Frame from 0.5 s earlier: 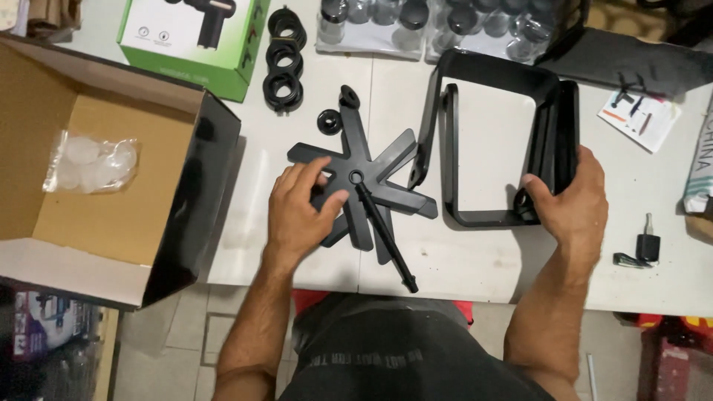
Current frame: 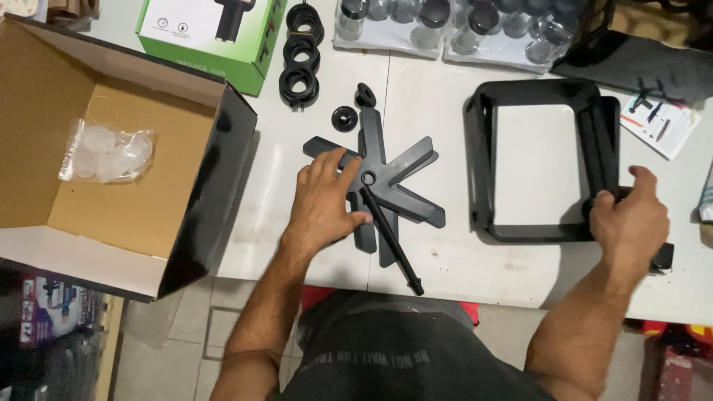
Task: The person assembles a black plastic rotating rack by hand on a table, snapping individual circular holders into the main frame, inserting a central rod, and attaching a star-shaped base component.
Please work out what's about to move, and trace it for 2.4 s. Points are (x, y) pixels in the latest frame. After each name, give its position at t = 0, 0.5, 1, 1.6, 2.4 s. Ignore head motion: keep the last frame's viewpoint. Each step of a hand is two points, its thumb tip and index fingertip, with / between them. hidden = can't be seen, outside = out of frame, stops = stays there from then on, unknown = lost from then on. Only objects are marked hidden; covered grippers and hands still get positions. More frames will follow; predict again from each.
black star-shaped base pieces: (370, 180) (370, 184) (384, 185) (413, 175) (453, 171)
black central rod: (392, 239) (392, 239) (394, 222) (320, 99) (308, 99)
stack of black rectangular frames: (543, 160) (572, 169) stops
left hand: (373, 220)/(358, 160) (366, 221)/(375, 168) (354, 203)/(356, 188) (301, 136)/(287, 136) (381, 142)/(381, 114)
right hand: (611, 196)/(636, 170) (427, 220)/(426, 195) (425, 218)/(427, 187) (442, 216)/(448, 188) (443, 215)/(435, 206)

